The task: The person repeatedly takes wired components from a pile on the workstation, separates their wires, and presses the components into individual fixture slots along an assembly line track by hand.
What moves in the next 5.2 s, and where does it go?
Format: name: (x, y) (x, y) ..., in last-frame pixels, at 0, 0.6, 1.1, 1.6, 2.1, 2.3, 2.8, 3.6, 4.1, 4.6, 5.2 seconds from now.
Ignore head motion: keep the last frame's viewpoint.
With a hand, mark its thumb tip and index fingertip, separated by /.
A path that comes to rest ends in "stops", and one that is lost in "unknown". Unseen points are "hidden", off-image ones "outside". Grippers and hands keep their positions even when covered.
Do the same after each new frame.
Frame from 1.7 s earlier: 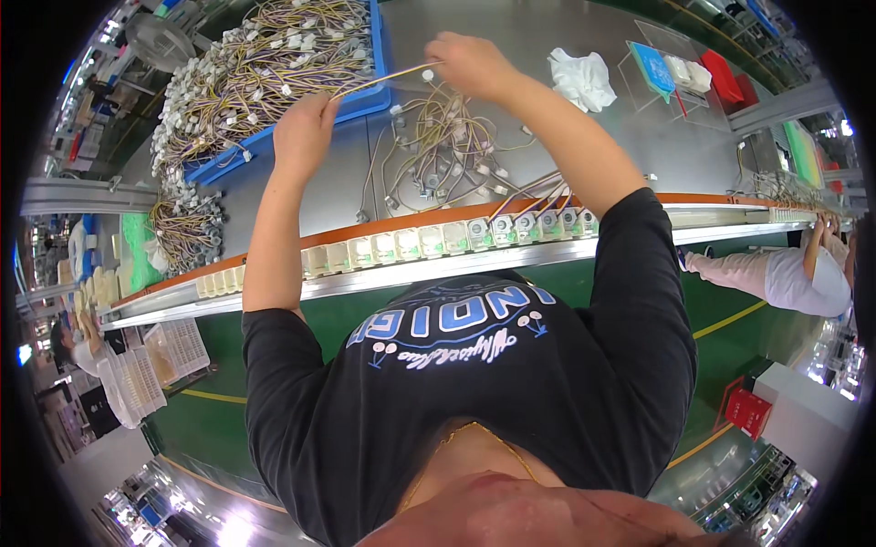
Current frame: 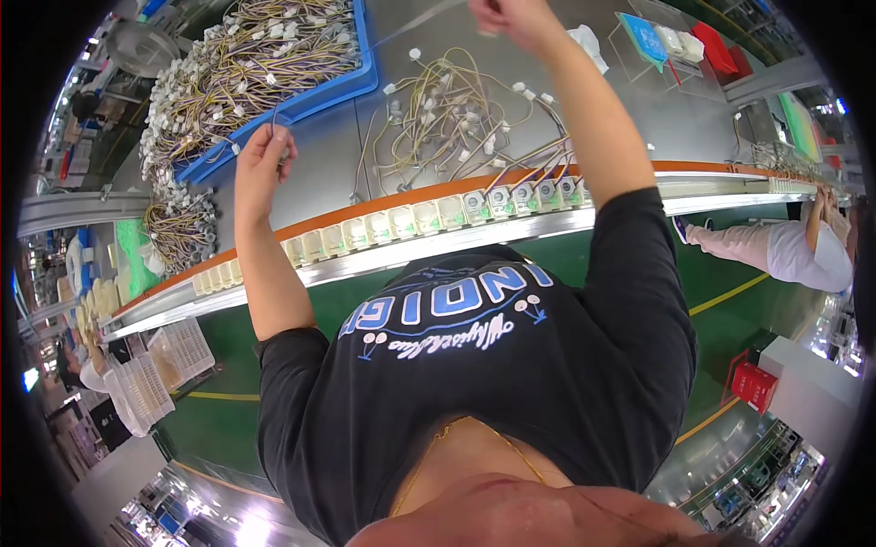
round-headed wired component (1): (445, 8) (447, 154) (439, 183) (443, 196) (440, 208) (438, 214) (441, 204) (451, 205) stops
round-headed wired component (2): hidden hidden hidden hidden hidden hidden hidden (391, 73) (426, 68) (439, 148) (418, 177)
left hand: (283, 133)/(289, 142) (466, 169)/(452, 148) (450, 191)/(434, 177) (453, 212)/(441, 194) (449, 229)/(443, 190) (451, 231)/(442, 193) (445, 213)/(440, 190) (387, 119)/(376, 91) (335, 118)/(334, 119) (453, 157)/(445, 136) (433, 187)/(420, 170)
right hand: outside/(489, 8) (463, 153)/(464, 161) (455, 184)/(451, 176) (455, 203)/(449, 194) (459, 209)/(454, 200) (458, 217)/(449, 206) (463, 208)/(456, 201) (390, 52)/(395, 61) outside (453, 152)/(449, 152) (435, 173)/(432, 167)

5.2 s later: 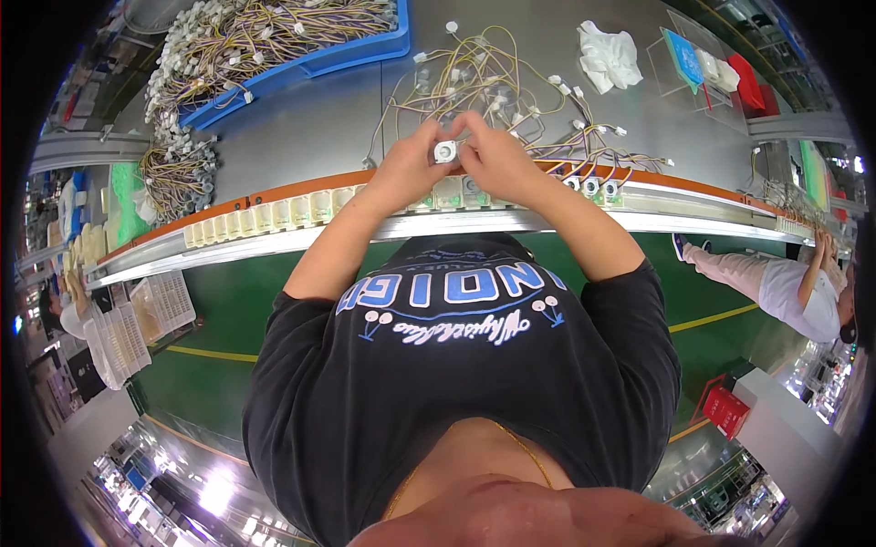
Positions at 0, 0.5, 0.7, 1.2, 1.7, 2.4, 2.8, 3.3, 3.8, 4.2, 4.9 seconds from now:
round-headed wired component (2): (446, 150) (443, 185) (434, 189) (438, 189) (433, 193) (465, 175) (449, 186) stops
round-headed wired component (3): hidden hidden hidden hidden hidden hidden (478, 61) (438, 31) (438, 6) (456, 25) (437, 97)
left hand: (458, 163)/(447, 144) (444, 198)/(443, 161) (443, 210)/(441, 174) (441, 207)/(440, 163) (442, 203)/(441, 167) (440, 188)/(440, 176) (442, 178)/(444, 148) (423, 38)/(422, 1) (386, 14)/(396, 7) (360, 28)/(364, 24) (425, 113)/(426, 85)
right hand: (463, 149)/(460, 142) (455, 188)/(449, 178) (457, 194)/(447, 183) (450, 188)/(447, 178) (449, 194)/(442, 184) (582, 108)/(588, 94) (472, 27)/(468, 40) (433, 5)/(433, 41) (503, 34)/(515, 60) (606, 56)/(599, 78) (433, 87)/(430, 87)

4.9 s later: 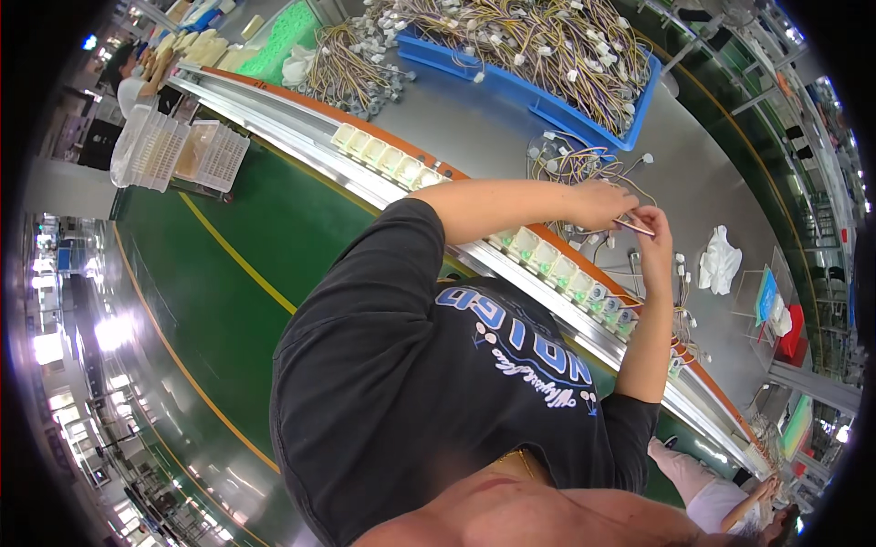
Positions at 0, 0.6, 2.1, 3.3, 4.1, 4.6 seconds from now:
round-headed wired component (3): (631, 224) (633, 234) (636, 254) (587, 285) stops
left hand: (614, 227)/(628, 209) (594, 206)/(614, 187) (601, 239)/(605, 225) (557, 292)/(582, 265) stops
right hand: (636, 217)/(632, 215) (628, 237)/(626, 225) (653, 254)/(659, 247) (577, 283)/(580, 276) stops

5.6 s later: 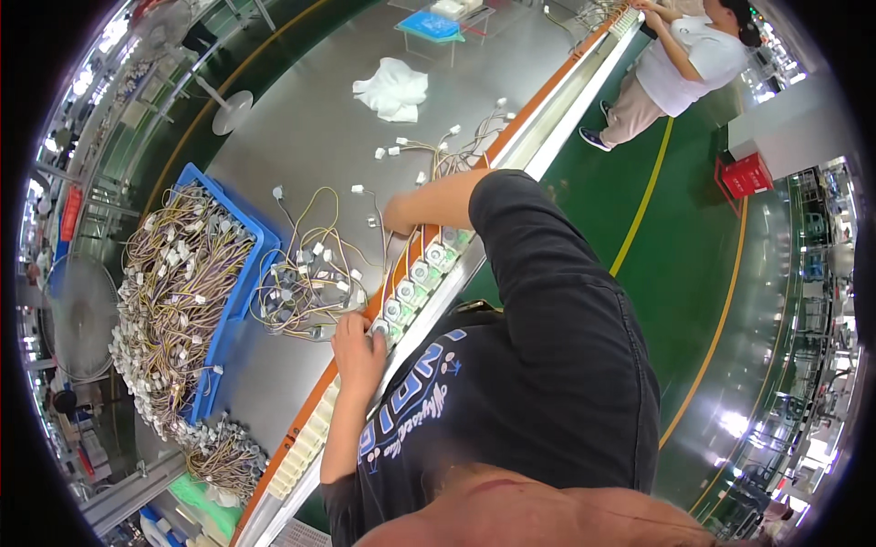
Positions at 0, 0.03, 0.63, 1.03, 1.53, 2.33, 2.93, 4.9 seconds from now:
round-headed wired component (3): (383, 294) (383, 294) (379, 327) stops
round-headed wired component (4): hidden hidden (308, 241) (326, 271) (325, 319) (340, 333) (363, 358) (374, 296)
left hand: (376, 335)/(367, 325) (376, 334)/(366, 325) (315, 271)/(287, 243) (317, 299)/(319, 309) (310, 300)/(321, 299) (356, 328)/(336, 322) (383, 359)/(354, 338) (368, 357)/(352, 347)
right hand: (408, 224)/(407, 221) (405, 226)/(404, 224) (331, 231)/(331, 228) (345, 244)/(345, 239) (335, 317)/(341, 313) (348, 327)/(335, 323) (376, 342)/(365, 339) (379, 242)/(381, 235)

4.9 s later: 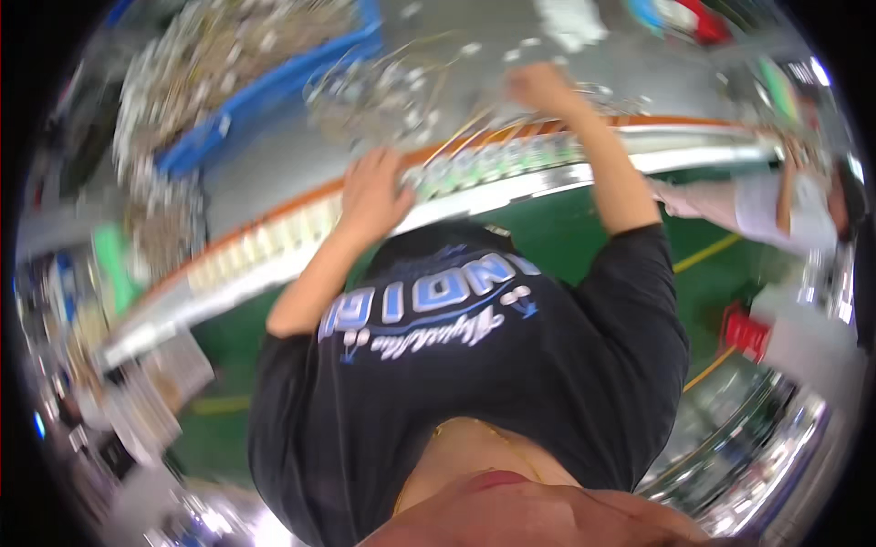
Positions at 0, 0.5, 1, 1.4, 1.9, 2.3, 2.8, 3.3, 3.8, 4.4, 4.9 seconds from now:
round-headed wired component (4): (452, 141) (414, 173) stops
round-headed wired component (5): hidden hidden (435, 105) (311, 90) (399, 56) (395, 107) (370, 127) (366, 132) (374, 156) (372, 168) (380, 186)
left hand: (396, 193)/(390, 172) (409, 183)/(405, 164) (353, 159)/(353, 140) (335, 84)/(330, 61) (301, 99)/(302, 102) (378, 95)/(373, 92) (374, 103)/(380, 105) (379, 140)/(373, 115) (387, 163)/(375, 146) (395, 179)/(381, 160) (390, 210)/(378, 171)
right hand: (487, 104)/(491, 102) (441, 160)/(424, 153) (446, 101)/(444, 96) (297, 73)/(313, 81) (490, 44)/(493, 47) (416, 103)/(406, 96) (378, 130)/(364, 117) (381, 125)/(386, 128) (392, 153)/(376, 145) (389, 169)/(380, 162) (397, 185)/(394, 177)

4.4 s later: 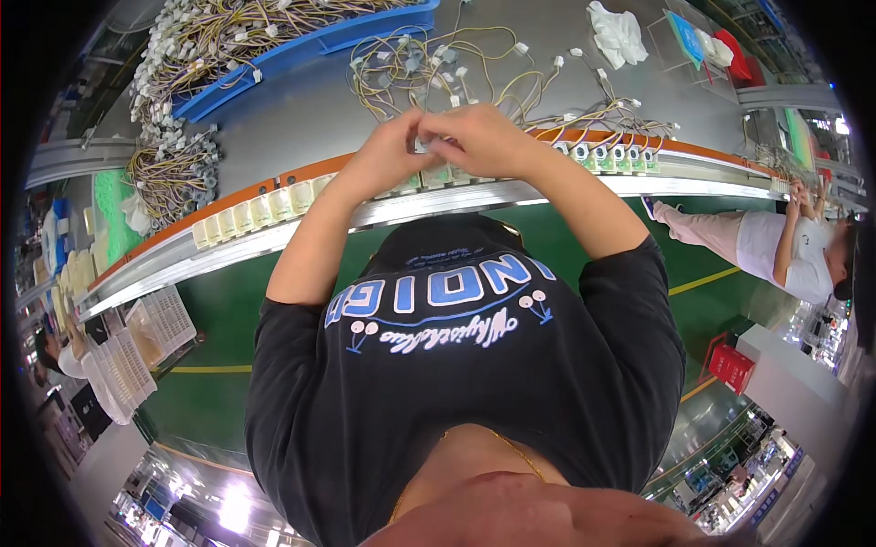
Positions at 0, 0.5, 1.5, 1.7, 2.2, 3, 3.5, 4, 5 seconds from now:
round-headed wired component (5): (420, 142) (422, 162) (463, 145) (444, 154) (433, 163) stops
round-headed wired component (6): hidden hidden hidden hidden (425, 68) (420, 49) (424, 104) (380, 121) (401, 172)
left hand: (438, 158)/(427, 136) (426, 189)/(421, 147) (426, 167)/(420, 151) (425, 168)/(418, 151) (423, 170)/(416, 154) (384, 71)/(387, 70) (350, 136)/(344, 132) (392, 131)/(384, 112) (405, 192)/(404, 148)
right hand: (435, 147)/(428, 138) (437, 165)/(436, 157) (561, 82)/(566, 78) (559, 88)/(560, 82) (443, 76)/(433, 70) outside/(359, 18) (530, 53)/(537, 52) (392, 118)/(396, 123) (415, 174)/(407, 164)

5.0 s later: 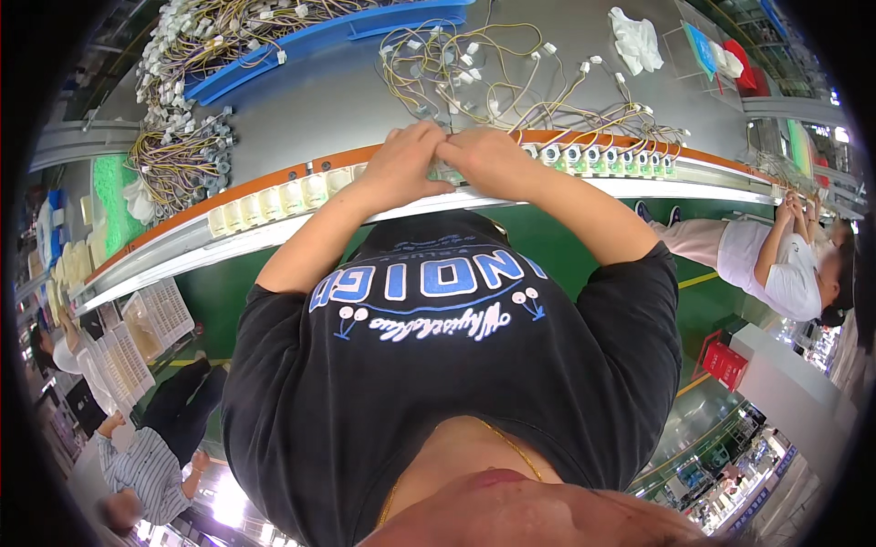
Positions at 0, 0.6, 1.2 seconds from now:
round-headed wired component (6): (442, 164) (440, 167) (485, 140)
left hand: (445, 185)/(446, 140) (445, 182)/(442, 144) (438, 163)/(438, 146)
right hand: (456, 166)/(450, 156) (452, 166)/(449, 157) (579, 98)/(584, 97)

